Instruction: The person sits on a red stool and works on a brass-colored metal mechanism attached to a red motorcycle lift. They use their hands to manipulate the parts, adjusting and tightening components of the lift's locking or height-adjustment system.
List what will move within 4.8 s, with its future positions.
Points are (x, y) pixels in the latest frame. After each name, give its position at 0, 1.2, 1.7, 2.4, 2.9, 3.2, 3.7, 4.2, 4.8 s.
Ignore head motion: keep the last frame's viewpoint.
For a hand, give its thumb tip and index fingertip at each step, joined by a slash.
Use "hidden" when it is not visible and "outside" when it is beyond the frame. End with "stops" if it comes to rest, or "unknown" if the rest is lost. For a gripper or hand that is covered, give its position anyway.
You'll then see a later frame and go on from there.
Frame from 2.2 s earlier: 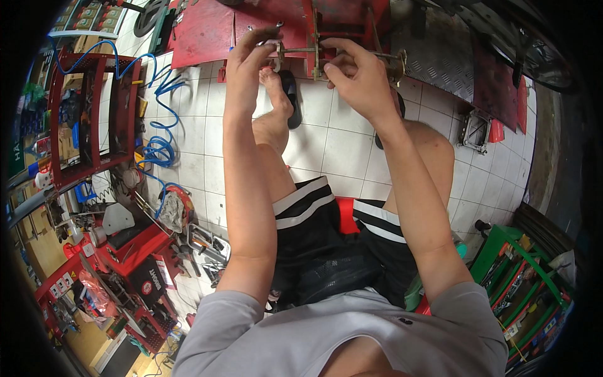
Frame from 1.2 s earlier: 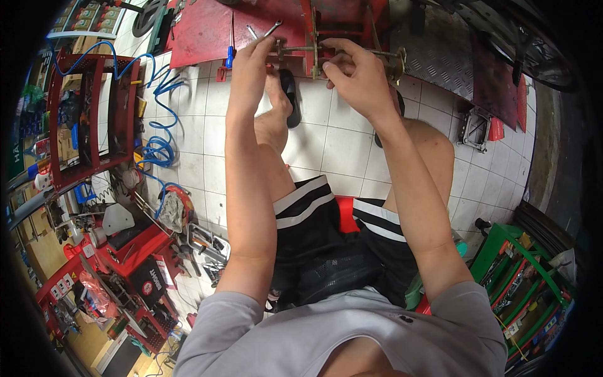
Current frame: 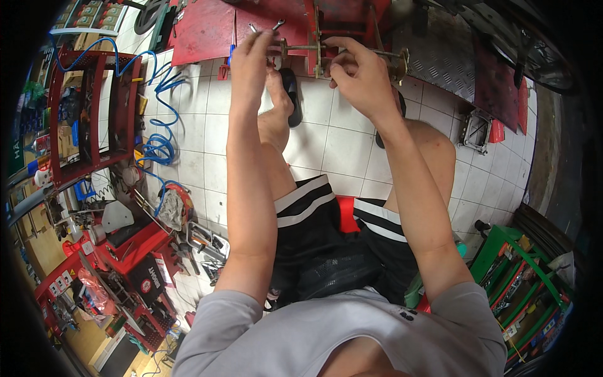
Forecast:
brass threaded adjusting screw with disc knob: (284, 49) (287, 48) (286, 48) (288, 49) (288, 49) (288, 49) (292, 48) (309, 47) (313, 45)
left hand: (265, 30)/(280, 31) (284, 45)/(294, 49) (276, 43)/(289, 33) (281, 54)/(290, 49) (279, 36)/(290, 37) (280, 43)/(287, 32) (285, 49)/(295, 46) (299, 49)/(305, 40) (300, 45)/(310, 37)
right hand: (334, 65)/(327, 44) (333, 63)/(327, 42) (329, 63)/(325, 46) (333, 59)/(326, 48) (336, 54)/(324, 46) (340, 52)/(326, 43) (333, 55)/(322, 42) (343, 52)/(334, 42) (328, 46)/(326, 41)

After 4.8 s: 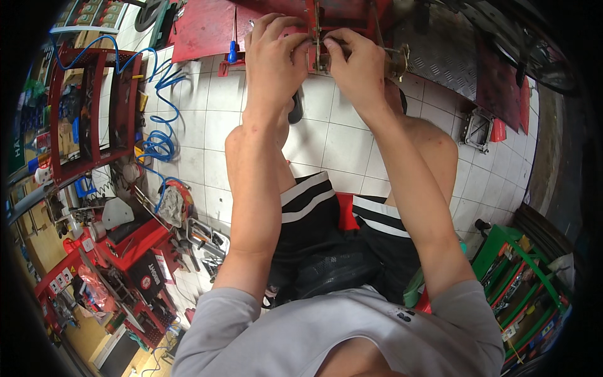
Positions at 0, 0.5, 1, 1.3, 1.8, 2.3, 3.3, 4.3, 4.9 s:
brass threaded adjusting screw with disc knob: (312, 41) (299, 45) (290, 45) stops
left hand: (298, 41)/(309, 33) (308, 43)/(315, 36) (297, 42)/(307, 29) (297, 40)/(303, 30) (284, 31)/(290, 39) (262, 34)/(281, 23) (237, 20)/(270, 14) (246, 22)/(273, 20) (253, 21)/(280, 20)
right hand: (327, 42)/(325, 37) (329, 44)/(326, 38) (330, 41)/(326, 38) (330, 40)/(326, 38) (327, 43)/(325, 32) (356, 34)/(357, 26) (400, 29)/(379, 40) stops

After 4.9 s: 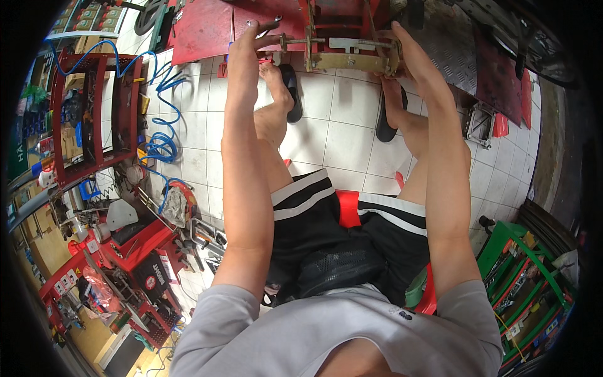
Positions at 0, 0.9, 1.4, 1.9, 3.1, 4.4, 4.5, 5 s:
left hand: (246, 22)/(273, 19) (225, 24)/(260, 14) (226, 23)/(261, 10) (232, 23)/(263, 13) (234, 22)/(264, 16) (247, 23)/(275, 19) (224, 22)/(261, 10) (279, 30)/(294, 40)
right hand: (394, 23)/(376, 35) (394, 23)/(376, 34) (394, 23)/(376, 34) (395, 23)/(377, 35) (394, 24)/(377, 35) (394, 23)/(376, 37) (394, 23)/(376, 37) (378, 25)/(374, 34)

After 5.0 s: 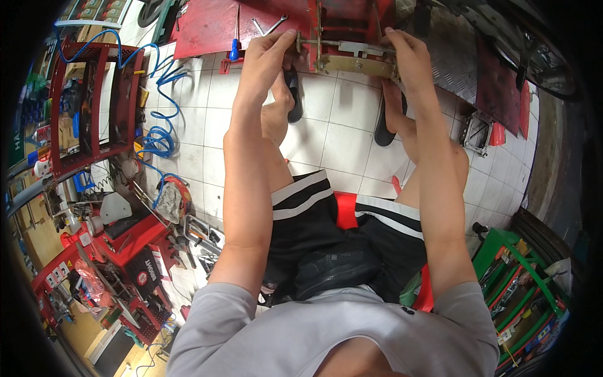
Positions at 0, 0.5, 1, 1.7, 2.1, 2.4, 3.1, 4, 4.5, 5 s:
left hand: (289, 29)/(302, 40) (286, 30)/(301, 30) (271, 19)/(291, 24) (244, 18)/(278, 14) (260, 22)/(285, 28) (265, 23)/(286, 27) (240, 18)/(278, 5) (268, 22)/(290, 19) (259, 17)/(286, 11) (248, 17)/(281, 7)
right hand: (386, 30)/(380, 39) (373, 41)/(371, 37) (400, 24)/(373, 37) (390, 25)/(371, 37) stops

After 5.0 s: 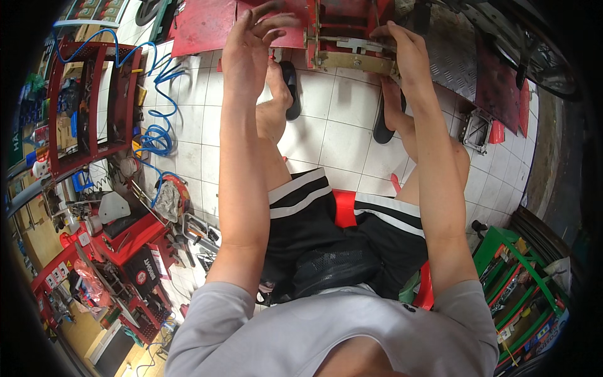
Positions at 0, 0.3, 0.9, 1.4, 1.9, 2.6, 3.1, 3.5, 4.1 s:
left hand: (245, 13)/(279, 3) (257, 14)/(286, 7) (254, 15)/(284, 11) (263, 16)/(290, 12) (271, 17)/(291, 13) (274, 16)/(296, 11) (264, 14)/(288, 8) (268, 16)/(293, 10) (273, 22)/(296, 25)

